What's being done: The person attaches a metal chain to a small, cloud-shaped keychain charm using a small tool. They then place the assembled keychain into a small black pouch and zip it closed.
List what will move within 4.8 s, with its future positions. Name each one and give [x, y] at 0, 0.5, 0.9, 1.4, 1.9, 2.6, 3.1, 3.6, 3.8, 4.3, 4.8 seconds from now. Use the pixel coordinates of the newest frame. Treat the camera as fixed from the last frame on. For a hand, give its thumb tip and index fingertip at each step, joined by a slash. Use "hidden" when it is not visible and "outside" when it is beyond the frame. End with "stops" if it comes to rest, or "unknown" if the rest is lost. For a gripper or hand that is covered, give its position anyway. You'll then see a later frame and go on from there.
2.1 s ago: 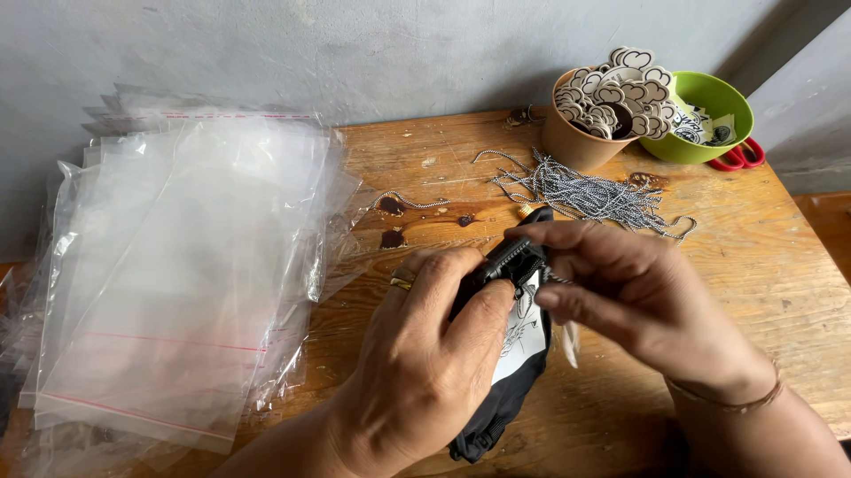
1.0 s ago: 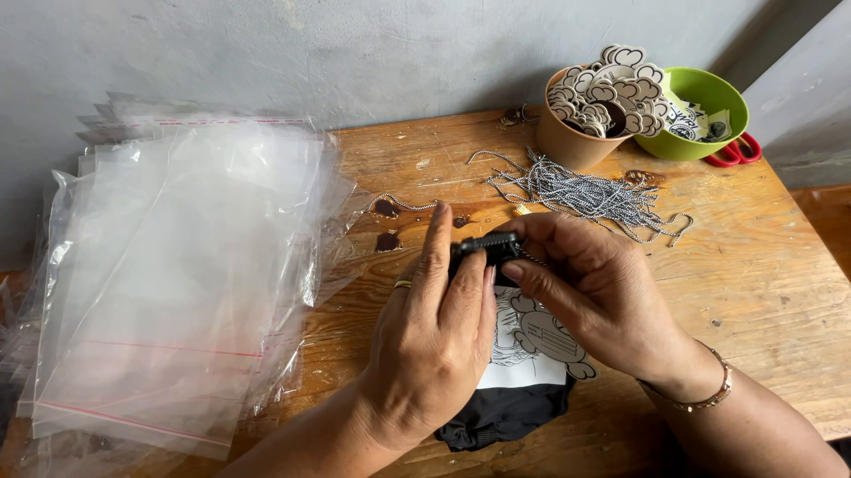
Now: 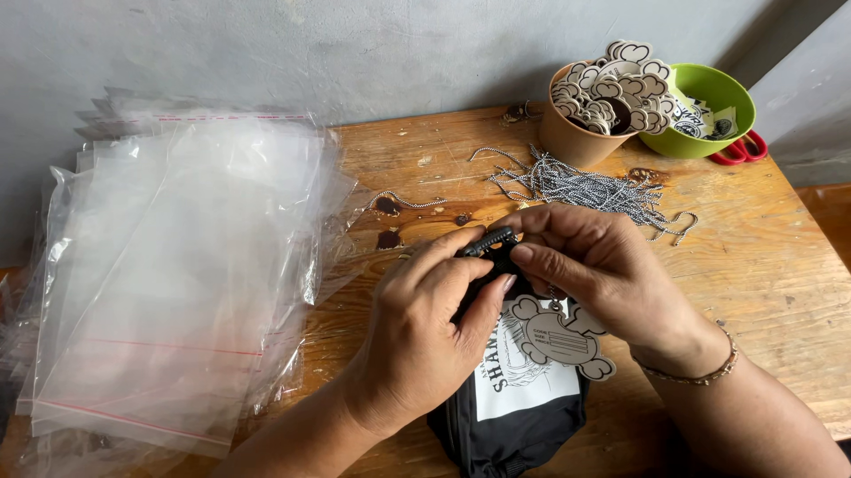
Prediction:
skull-and-crossbones charm on ball chain: [560, 339] [553, 348] [572, 348] [555, 341] [540, 334] [536, 332] [538, 333] [546, 332] [548, 326] [549, 317] [554, 318]
left hand: [503, 278]/[490, 263] [498, 292]/[480, 291] [485, 265]/[464, 271] [476, 254]/[461, 265] [476, 254]/[469, 273] [464, 280]/[478, 273] [473, 279]/[482, 278] [487, 301]/[501, 278] [481, 286]/[494, 280] [490, 285]/[485, 281] [492, 286]/[490, 277]
right hand: [516, 253]/[491, 236] [503, 267]/[484, 251] [526, 294]/[543, 287] [506, 297]/[476, 280] [498, 275]/[499, 262] [496, 286]/[470, 270] [489, 267]/[485, 268] [496, 292]/[478, 292] [499, 280]/[497, 283] stops

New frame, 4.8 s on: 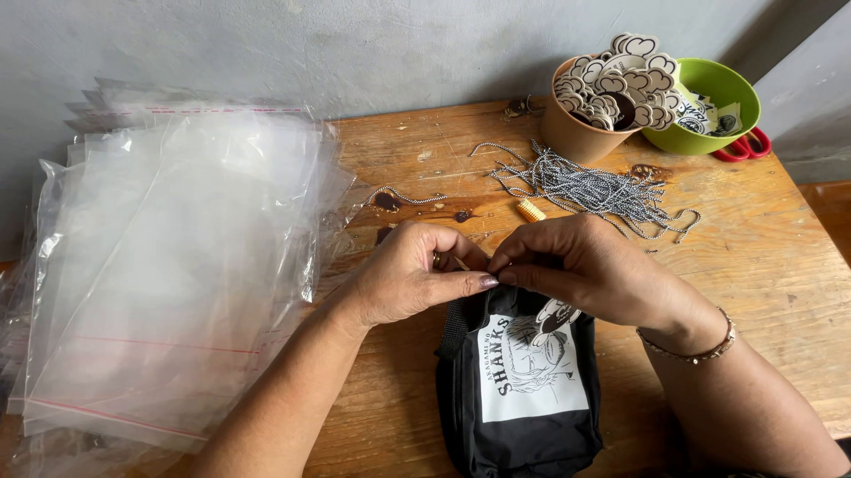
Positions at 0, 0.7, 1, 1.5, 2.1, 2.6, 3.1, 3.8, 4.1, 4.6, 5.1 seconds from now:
skull-and-crossbones charm on ball chain: [556, 316] [557, 306] [562, 317] [550, 317] [560, 307] [553, 312] [554, 322] [556, 338] [552, 337] hidden hidden
left hand: [493, 283]/[491, 274] [496, 261]/[481, 265] [500, 261]/[482, 266] [489, 252]/[478, 269] [481, 251]/[483, 255] [488, 252]/[478, 263] [488, 257]/[482, 271] [490, 268]/[488, 278] [485, 266]/[485, 279] [485, 265]/[487, 266] [479, 263]/[492, 255]
right hand: [503, 277]/[491, 280] [504, 258]/[497, 263] [510, 266]/[493, 266] [497, 273]/[492, 268] [510, 246]/[502, 249] [535, 261]/[530, 255] [522, 270]/[528, 264] [510, 269]/[510, 267] [509, 269]/[500, 262] [503, 266]/[498, 256] [493, 274]/[486, 260]

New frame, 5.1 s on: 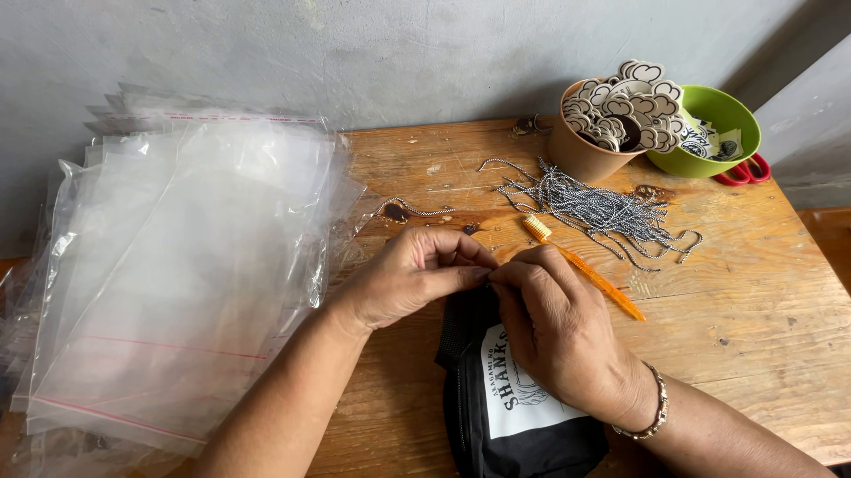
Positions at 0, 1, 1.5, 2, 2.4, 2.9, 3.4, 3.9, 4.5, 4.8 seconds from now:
black pouch with white Shanks print: [513, 376] [514, 374] [516, 374] [516, 372] [513, 367] [530, 365] [531, 363] [537, 360] [546, 365] [548, 365]
skull-and-crossbones charm on ball chain: hidden hidden hidden hidden hidden hidden hidden [555, 335] [592, 328] [590, 322]
left hand: [488, 276]/[500, 268] [484, 270]/[489, 275] [471, 270]/[480, 277] [458, 268]/[476, 261] [473, 261]/[485, 256] [482, 266]/[486, 258] [485, 269]/[488, 253] [493, 267]/[488, 261] [504, 280]/[500, 274] [509, 281]/[501, 280]
right hand: [502, 288]/[496, 273] [483, 277]/[482, 274] [483, 281]/[482, 272] [475, 281]/[479, 280] [476, 268]/[479, 265] [491, 261]/[498, 260] [493, 260]/[497, 258] [496, 259]/[502, 255] [525, 263]/[526, 281] [534, 262]/[542, 273]

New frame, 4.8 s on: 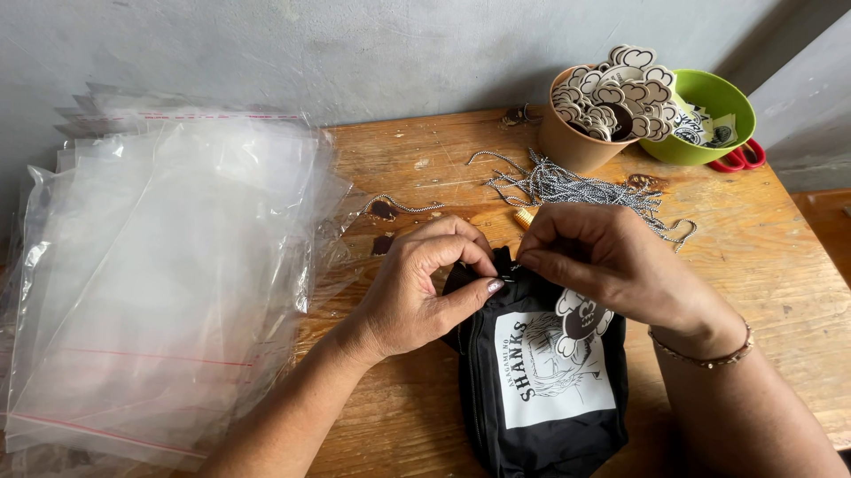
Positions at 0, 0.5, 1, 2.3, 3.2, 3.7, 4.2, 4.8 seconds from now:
skull-and-crossbones charm on ball chain: [582, 320] [592, 339] [574, 333] [586, 313] [596, 333] [585, 332] [576, 339] [567, 346]
left hand: [498, 280]/[491, 280] [514, 302]/[504, 305] [499, 296]/[494, 286] [500, 277]/[498, 282] [508, 288]/[505, 306] [493, 279]/[495, 300] [494, 280]/[493, 308] [466, 278]/[475, 298]
right hand: [524, 259]/[533, 270] [545, 297]/[548, 302] [520, 289]/[524, 295] [510, 270]/[515, 275] [526, 291]/[520, 296] [518, 295]/[519, 299] [519, 282]/[519, 292] [506, 287]/[503, 289]

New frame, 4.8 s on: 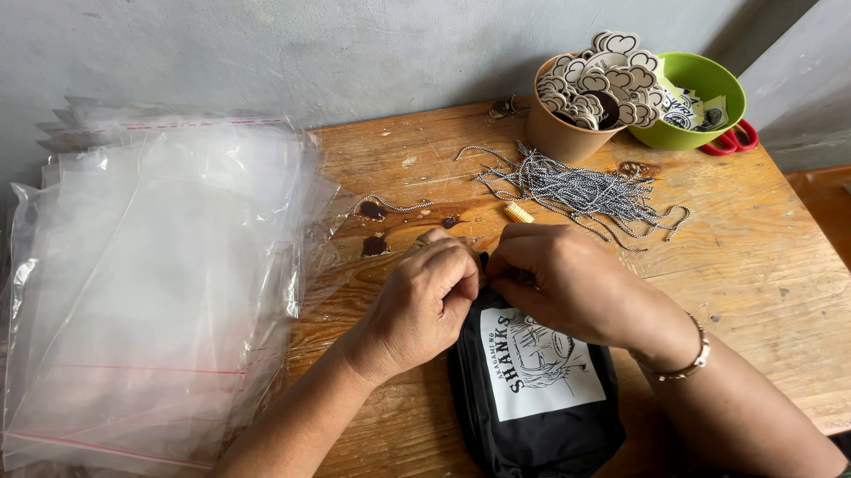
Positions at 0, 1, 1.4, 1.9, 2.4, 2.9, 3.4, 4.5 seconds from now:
black pouch with white Shanks print: [533, 364] [513, 357] [483, 356] [485, 372] [482, 378] [491, 361] stops
skull-and-crossbones charm on ball chain: [558, 340] [548, 295] [570, 315] [606, 350] [600, 369] [591, 322] [601, 333] hidden
left hand: [454, 276]/[463, 295] [457, 286]/[455, 255] [456, 273]/[475, 248] [480, 269]/[458, 259] [492, 267]/[477, 261] [496, 241]/[494, 240] [474, 247]/[469, 249] [492, 231]/[479, 247]
right hand: [496, 283]/[493, 285] [495, 246]/[500, 252] [497, 286]/[507, 294] [502, 298]/[501, 308] [512, 311]/[511, 323] [518, 281]/[524, 292] [510, 286]/[510, 293] [492, 247]/[494, 245]

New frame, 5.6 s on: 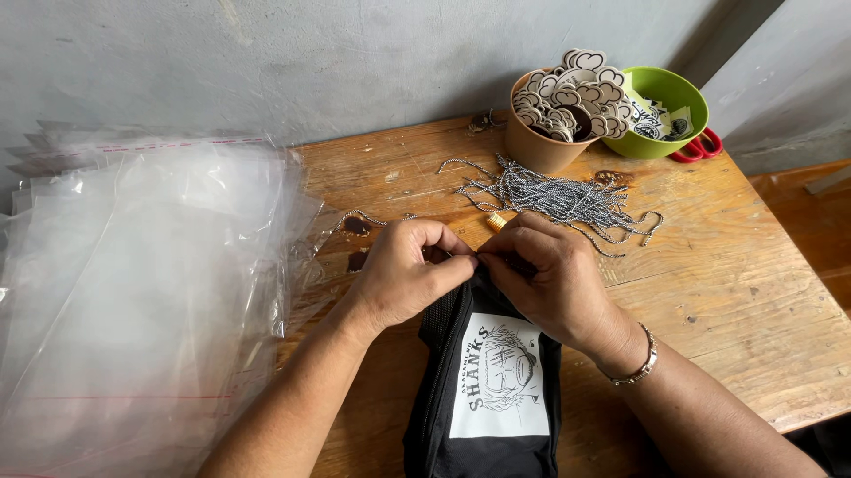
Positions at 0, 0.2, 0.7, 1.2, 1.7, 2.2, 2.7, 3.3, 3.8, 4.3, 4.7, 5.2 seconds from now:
black pouch with white Shanks print: [485, 372] [485, 371] [488, 372] [495, 377] [493, 378] [496, 373] [491, 358] [492, 361] [495, 361] [492, 364] [503, 372] [501, 373]
left hand: [477, 262]/[474, 257] [478, 261]/[475, 252] [476, 262]/[478, 255] [493, 275]/[490, 267] [500, 277]/[494, 274] [496, 268]/[486, 257] [497, 269]/[487, 248] [507, 258]/[494, 256] [498, 254]/[490, 253] [504, 262]/[502, 259] [522, 279]/[515, 272] [508, 268]/[516, 244]
right hand: [484, 257]/[484, 254] [485, 255]/[487, 255] [490, 258]/[489, 259] [497, 254]/[502, 257] [500, 267]/[502, 273] [502, 268]/[510, 270] [505, 239]/[502, 251] [505, 245]/[504, 255] [508, 248]/[505, 254] [517, 239]/[512, 248] [520, 246]/[519, 253] [520, 251]/[521, 257]

